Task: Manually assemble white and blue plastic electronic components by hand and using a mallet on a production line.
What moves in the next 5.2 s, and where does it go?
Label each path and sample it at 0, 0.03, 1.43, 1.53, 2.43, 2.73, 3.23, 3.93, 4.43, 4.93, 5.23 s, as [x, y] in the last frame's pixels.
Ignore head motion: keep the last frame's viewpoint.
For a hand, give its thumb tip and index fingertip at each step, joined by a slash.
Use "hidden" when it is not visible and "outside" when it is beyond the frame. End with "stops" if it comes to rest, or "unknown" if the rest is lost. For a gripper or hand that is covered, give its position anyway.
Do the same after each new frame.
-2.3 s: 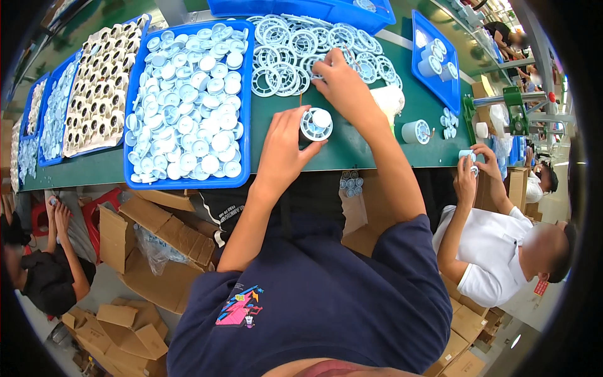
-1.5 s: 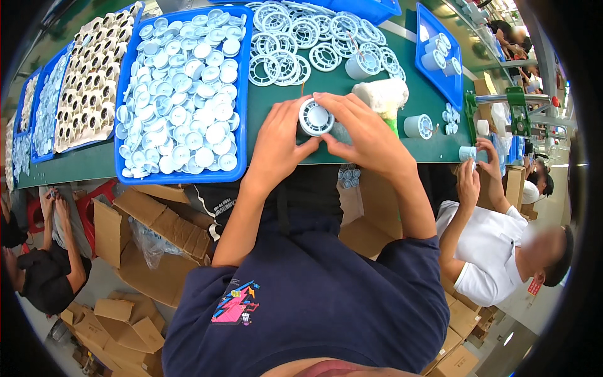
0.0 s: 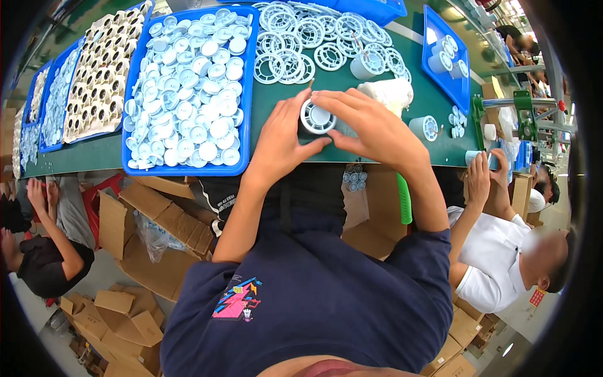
mallet with wrapped white head and green handle: [388, 96] [388, 96] [356, 87] [371, 86] [321, 130] [328, 76] [351, 129] [332, 129] [323, 118] stops
pale blue cylindrical housing: [318, 116] [318, 116] [319, 116] [320, 117] [321, 117] [322, 117] [314, 92] [431, 60] [438, 63] stops
left hand: [323, 140]/[314, 92] [324, 140]/[313, 91] [328, 139]/[311, 98] [329, 138]/[311, 97] [320, 136]/[291, 83] [324, 136]/[290, 83] [329, 115]/[306, 67] [429, 70]/[429, 47] [402, 71]/[401, 46] [300, 158]/[301, 146] [305, 155]/[303, 135]
right hand: [336, 134]/[315, 100] [336, 133]/[315, 99] [377, 120]/[379, 117] [378, 121]/[379, 122] [352, 153]/[352, 106] [350, 109]/[354, 84] [355, 150]/[367, 120] [326, 142]/[338, 110] [333, 135]/[336, 104] [346, 122]/[357, 102] [356, 68]/[372, 55]

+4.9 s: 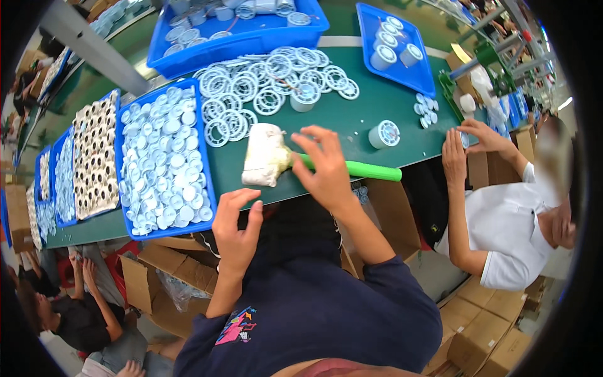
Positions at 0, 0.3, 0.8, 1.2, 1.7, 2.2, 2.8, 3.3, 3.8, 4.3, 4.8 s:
pale blue cylindrical housing: [304, 95] [303, 91] [239, 169] [237, 170] [236, 162] [236, 153] [236, 151] [240, 152] [245, 159] stops
small round pale blue cap: hidden hidden hidden [177, 126] [222, 116] [235, 145] [231, 149] hidden hidden hidden hidden
pale blue slotted plastic ring: hidden hidden hidden hidden hidden hidden hidden [240, 106] [299, 117] [296, 129] [235, 140]
left hand: [256, 203]/[252, 194] [259, 200]/[248, 184] [253, 177]/[221, 157] [254, 179]/[210, 166] [249, 172]/[220, 152] [252, 158]/[220, 139] [252, 155]/[221, 139] [252, 158]/[223, 143] [258, 166]/[229, 151] [254, 168]/[229, 145] [257, 167]/[227, 144]
right hand: [293, 156]/[295, 135] [292, 100]/[303, 81] [244, 169]/[238, 148] [190, 131]/[180, 130] [218, 121]/[216, 113] [237, 145]/[233, 139] [227, 143]/[229, 137] [242, 105]/[248, 97] [303, 125]/[302, 105] [306, 144]/[292, 122] [254, 163]/[240, 132]

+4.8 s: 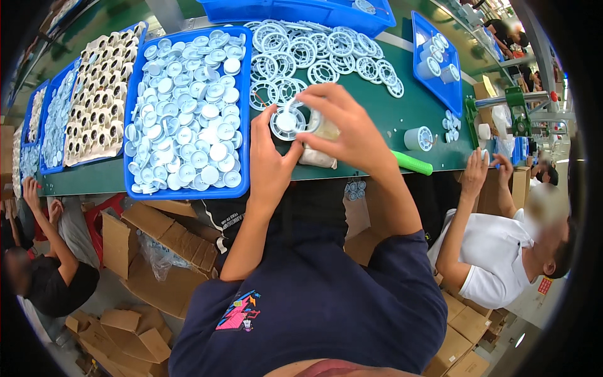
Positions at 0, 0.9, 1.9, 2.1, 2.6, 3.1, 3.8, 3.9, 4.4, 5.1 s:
mallet with wrapped white head and green handle: [320, 151] [320, 151] [362, 78] [357, 78] [349, 164] [294, 87] [357, 115] [355, 115] stops
pale blue cylindrical housing: [287, 123] [293, 122] [294, 123] [295, 123] [297, 124] [306, 125] [297, 121] [290, 121] [427, 77] [442, 79]
pale blue slotted plastic ring: [293, 104] [290, 122] hidden hidden hidden hidden hidden hidden hidden hidden
left hand: [299, 139]/[275, 106] [301, 141]/[275, 104] [305, 138]/[278, 107] [307, 137]/[278, 105] [306, 140]/[265, 101] [312, 141]/[266, 102] [307, 138]/[283, 109] [307, 136]/[281, 107] [361, 122]/[350, 80] [321, 150]/[310, 123]
right hand: [306, 134]/[303, 97] [296, 142]/[280, 110] [356, 116]/[358, 111] [351, 109]/[355, 108] [346, 180]/[351, 142] [305, 127]/[318, 94] [366, 143]/[379, 117] [364, 140]/[378, 115] [414, 82]/[433, 66] [414, 36]/[418, 28]

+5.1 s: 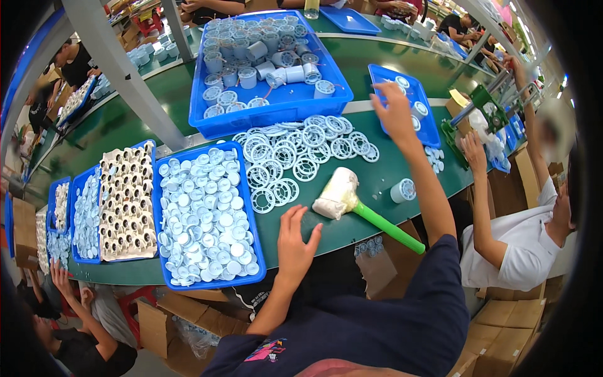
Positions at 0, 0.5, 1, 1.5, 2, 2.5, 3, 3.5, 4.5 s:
pair of pale blue wired housings: hidden hidden [234, 101] [274, 86] [373, 147] [360, 188] [347, 192] stops
bunch of pale blue wired housings: hidden hidden hidden hidden hidden hidden [212, 102] [221, 97] [224, 87]
left hand: [321, 228]/[307, 209] [320, 228]/[308, 213] [320, 229]/[308, 215] [314, 227]/[304, 210] [344, 213]/[330, 185] [337, 224]/[314, 197] stops
right hand: [373, 98]/[374, 87] [267, 104]/[254, 97] [260, 102]/[245, 106] [282, 86]/[269, 78] [381, 147]/[372, 132] [369, 190]/[362, 175] [229, 103]/[228, 92] [220, 102]/[217, 90] [236, 88]/[224, 78]

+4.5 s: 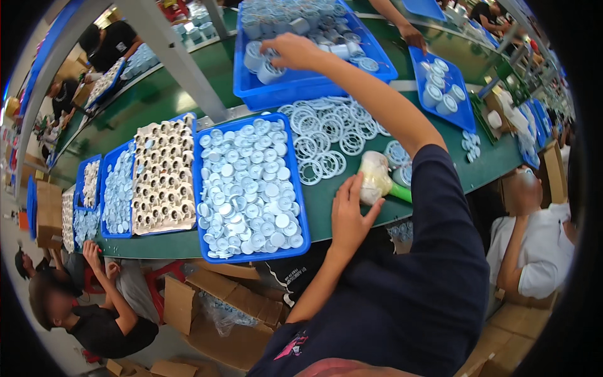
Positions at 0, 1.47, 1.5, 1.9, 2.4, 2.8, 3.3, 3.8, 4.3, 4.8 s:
bunch of pale blue wired housings: [264, 62] [327, 187] stops
pale blue cylindrical housing: hidden [337, 207] [337, 207] [344, 214] [346, 224] [347, 220] [344, 219] [347, 217] [344, 218] [344, 222]
small round pale blue cap: hidden hidden hidden hidden [376, 187] [359, 217] [347, 220] hidden hidden hidden
pale blue slotted plastic ring: hidden hidden hidden hidden hidden hidden hidden [348, 141] [362, 130] [343, 221]
left hand: [381, 202]/[361, 173] [351, 219]/[328, 204] [352, 220]/[329, 204] [356, 225]/[339, 206] [349, 236]/[342, 210] [350, 239]/[342, 204] [353, 235]/[329, 206] [356, 227]/[333, 209] stops
right hand: [276, 63]/[264, 53] [281, 174]/[272, 170] [280, 174]/[271, 171] [279, 174]/[269, 167] [372, 196]/[374, 181] [357, 227]/[358, 214] [348, 232]/[351, 220] [350, 150]/[352, 140] [366, 152]/[372, 143] [348, 237]/[338, 214]

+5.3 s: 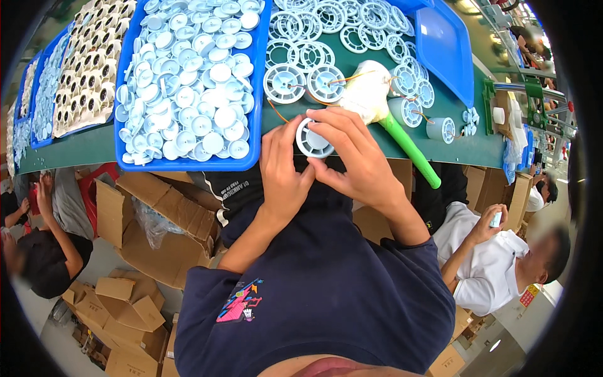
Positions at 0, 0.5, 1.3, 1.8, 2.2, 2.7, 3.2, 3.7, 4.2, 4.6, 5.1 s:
mallet with wrapped white head and green handle: [368, 94] [368, 94] [368, 94] [451, 130] [405, 139] [392, 109] [355, 188] [409, 166] [359, 127] [345, 118] [365, 111]
pale blue cylindrical housing: [316, 138] [317, 134] [328, 123] [333, 123] [336, 124] [339, 130] [344, 126] [333, 127] [421, 75] [429, 52] [459, 71]
left hand: [311, 156]/[299, 118] [329, 153]/[302, 116] [334, 146]/[315, 104] [334, 144]/[328, 99] [335, 145]/[337, 101] [339, 150]/[326, 108] [342, 142]/[322, 96] [336, 150]/[322, 97] [422, 108]/[439, 57] [425, 67]/[438, 42] [320, 138]/[315, 121]
right hand: [316, 160]/[311, 123] [333, 153]/[337, 119] [384, 130]/[400, 120] [441, 164]/[427, 165] [407, 181]/[403, 189] [395, 160]/[418, 158] [370, 204]/[394, 190] [390, 190]/[396, 184] [373, 158]/[389, 152] [365, 150]/[382, 144] [378, 138]/[399, 129]

